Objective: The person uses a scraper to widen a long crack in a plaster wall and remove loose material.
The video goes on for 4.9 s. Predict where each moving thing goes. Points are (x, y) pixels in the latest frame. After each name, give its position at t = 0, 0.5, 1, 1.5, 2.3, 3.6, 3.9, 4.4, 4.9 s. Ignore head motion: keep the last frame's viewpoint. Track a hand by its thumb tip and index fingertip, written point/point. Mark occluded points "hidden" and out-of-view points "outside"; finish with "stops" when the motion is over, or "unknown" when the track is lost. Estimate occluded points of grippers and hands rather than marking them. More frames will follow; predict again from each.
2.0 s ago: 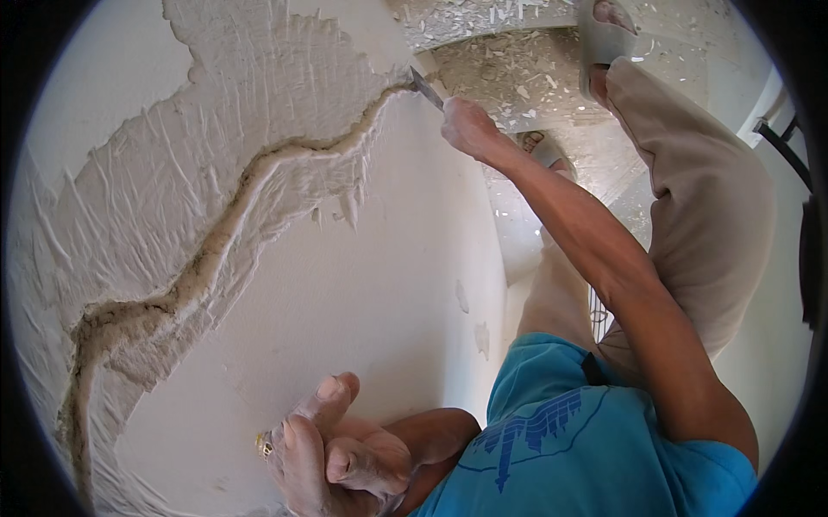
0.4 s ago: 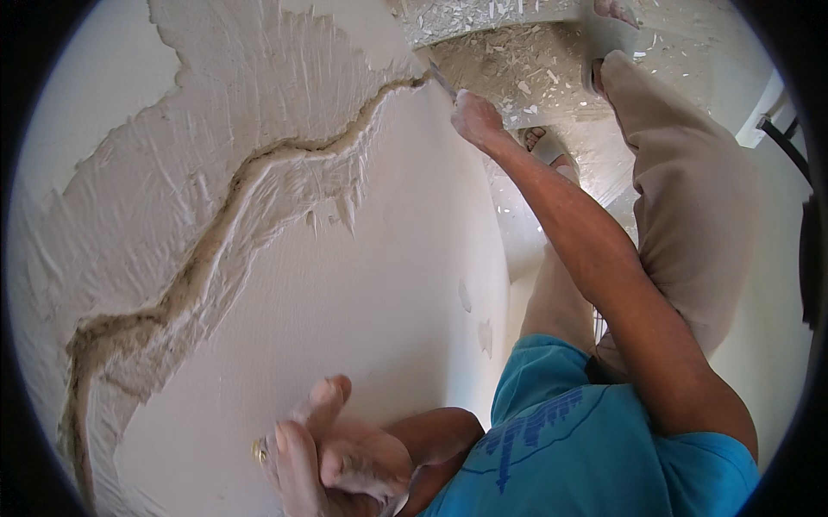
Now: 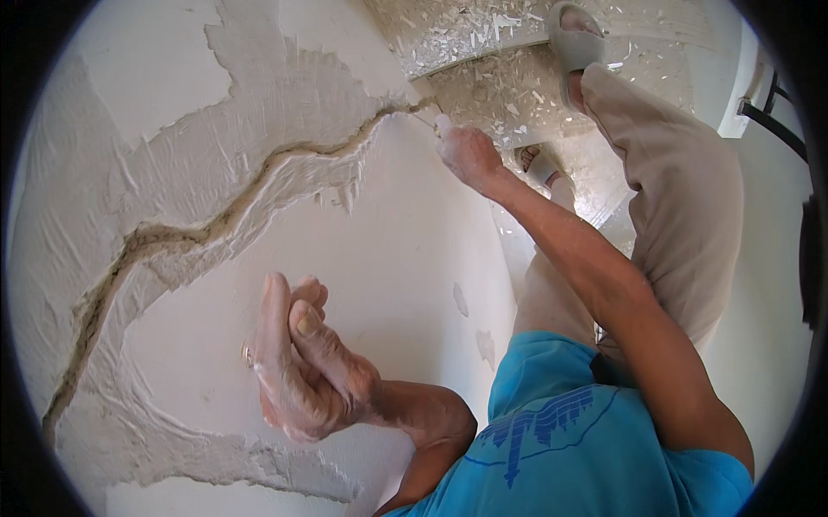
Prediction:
metal scraper with black handle: (437, 129) (461, 125) (502, 87) (555, 155) (464, 122) (416, 116) (411, 105) (432, 125) (432, 122)
left hand: (284, 300)/(274, 273) (291, 279)/(282, 256) (305, 241)/(296, 229) (416, 188)/(407, 174) (455, 118)/(463, 142) (421, 110)/(421, 133) (421, 104)/(419, 125) (422, 120)/(422, 144) (422, 115)/(419, 135)
right hand: (451, 139)/(452, 130) (468, 127)/(468, 115) (509, 109)/(501, 83) (567, 181)/(554, 144) (492, 155)/(469, 129) (442, 147)/(432, 127) (440, 143)/(430, 126) (453, 162)/(440, 133) (449, 148)/(437, 124)

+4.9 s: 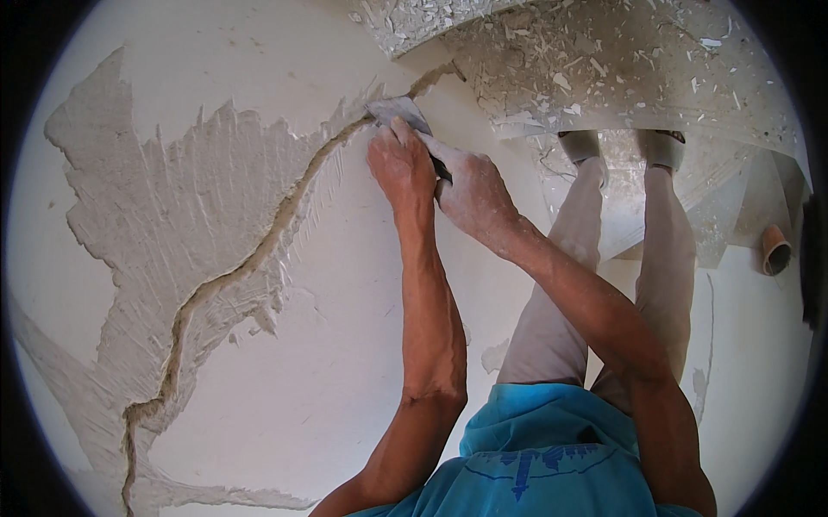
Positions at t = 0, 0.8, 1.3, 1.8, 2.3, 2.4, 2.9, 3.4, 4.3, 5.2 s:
metal scraper with black handle: (415, 129) (410, 118) (414, 127) (415, 119) (413, 112) (414, 112) (412, 99) (391, 117) (388, 105) (397, 124)
left hand: (401, 120)/(404, 144) (399, 117)/(398, 130) (403, 125)/(405, 141) (401, 119)/(399, 132) (400, 108)/(397, 121) (398, 109)/(394, 121) (398, 99)/(395, 110) (395, 115)/(397, 139) (386, 104)/(389, 126) (391, 117)/(387, 136)
right hand: (436, 171)/(419, 135) (436, 164)/(415, 136) (444, 175)/(420, 147) (439, 167)/(422, 145) (433, 157)/(420, 142) (435, 159)/(424, 145) (431, 145)/(417, 126) (431, 171)/(420, 136) (433, 148)/(417, 124) (430, 168)/(415, 137)

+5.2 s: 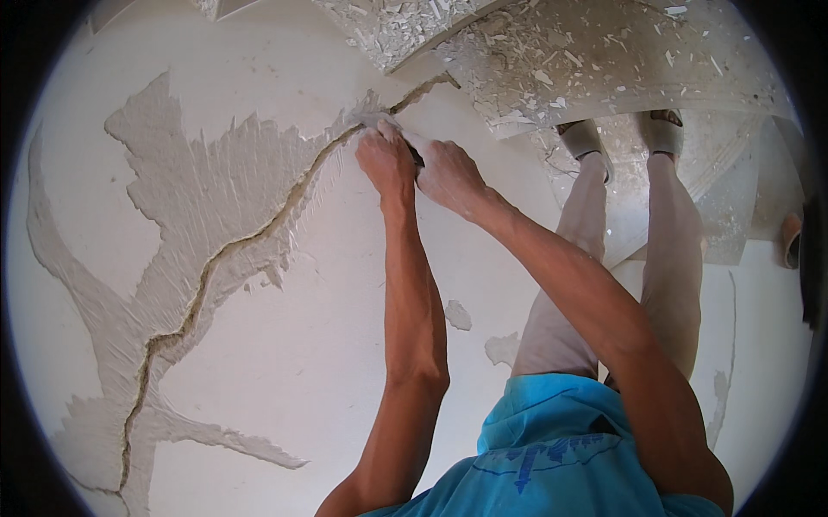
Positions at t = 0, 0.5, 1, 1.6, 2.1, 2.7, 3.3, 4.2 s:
metal scraper with black handle: (392, 127) (393, 122) (393, 113) (415, 126) (419, 112) (408, 100) (400, 127) (401, 121)
left hand: (387, 121)/(387, 138) (389, 116)/(393, 139) (388, 113)/(392, 132) (409, 124)/(414, 145) (417, 115)/(414, 129) (409, 103)/(403, 113) (400, 128)/(402, 147) (399, 116)/(402, 133)
right hand: (419, 161)/(407, 136) (414, 163)/(409, 133) (411, 150)/(404, 132) (440, 161)/(432, 134) (438, 136)/(436, 128) (425, 127)/(426, 119) (426, 164)/(416, 134) (419, 151)/(410, 122)

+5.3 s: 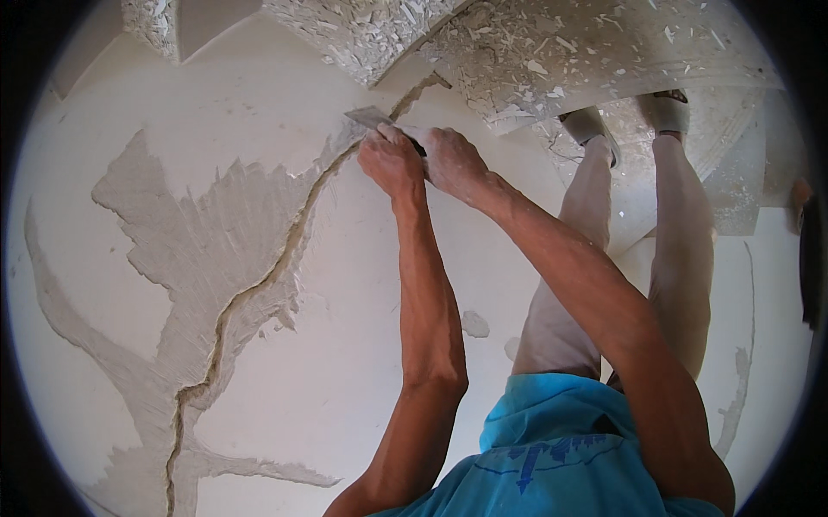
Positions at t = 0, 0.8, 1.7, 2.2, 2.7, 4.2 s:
metal scraper with black handle: (388, 127) (397, 148) (395, 147) (384, 128) (391, 151) (419, 136)
left hand: (389, 123)/(391, 135) (394, 149)/(408, 168) (394, 148)/(406, 168) (381, 134)/(395, 153) (389, 153)/(407, 170) (447, 190)/(448, 186)
right hand: (413, 148)/(404, 127) (424, 178)/(410, 148) (423, 174)/(409, 148) (421, 159)/(399, 132) (417, 180)/(404, 150) (444, 160)/(427, 131)

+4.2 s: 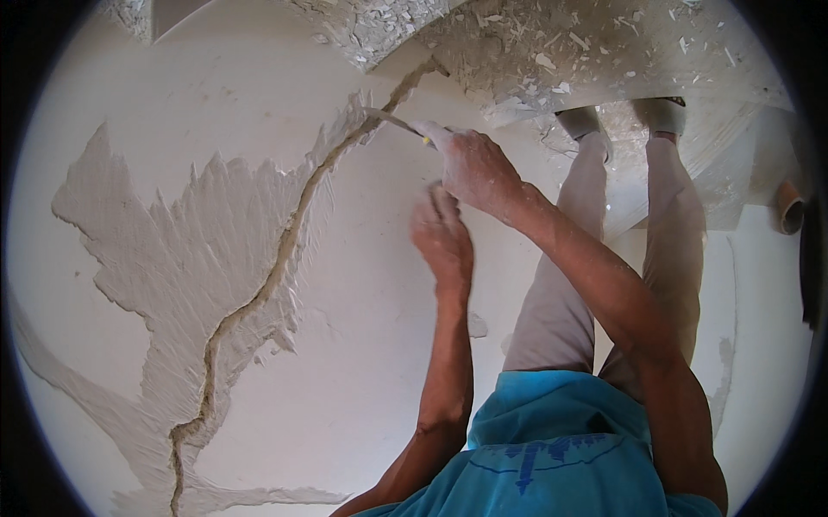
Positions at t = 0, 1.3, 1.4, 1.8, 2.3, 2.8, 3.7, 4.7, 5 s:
metal scraper with black handle: (417, 132) (399, 124) (399, 124) (392, 123) (384, 121) (386, 116) (407, 114) (398, 88) (413, 109)
left hand: (447, 191)/(446, 186) (585, 244)/(574, 224) (584, 245)/(574, 224) (593, 247)/(583, 227) (592, 251)/(580, 226) (590, 251)/(585, 235) (596, 241)/(584, 227) (596, 249)/(582, 225) (593, 244)/(580, 232)
right hand: (445, 159)/(425, 126) (423, 136)/(428, 133) (424, 137)/(429, 135) (414, 137)/(419, 136) (406, 139)/(416, 140) (412, 132)/(417, 135) (420, 134)/(429, 136) (413, 96)/(422, 94) (428, 118)/(431, 115)

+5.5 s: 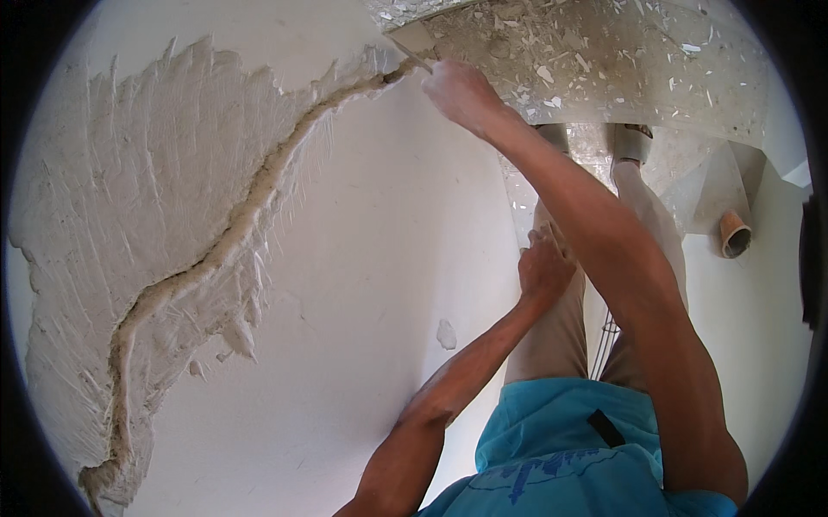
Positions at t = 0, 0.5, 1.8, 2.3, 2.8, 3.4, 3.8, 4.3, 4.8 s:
metal scraper with black handle: (422, 65) (418, 90) (401, 63) (415, 77) (433, 85) (412, 113) (422, 127) (390, 102) (393, 103)
left hand: (562, 250)/(547, 231) (571, 254)/(558, 242) (570, 261)/(565, 245) (572, 253)/(556, 233) (562, 252)/(557, 238) (508, 222)/(500, 219) (411, 152)/(405, 160) (408, 102)/(396, 119) (408, 103)/(403, 124)
right hand: (431, 78)/(438, 81) (429, 113)/(436, 118) (418, 81)/(422, 82) (429, 102)/(432, 102) (441, 97)/(447, 100) (426, 125)/(433, 125) (431, 144)/(434, 137) (400, 138)/(408, 129) (395, 136)/(405, 125)

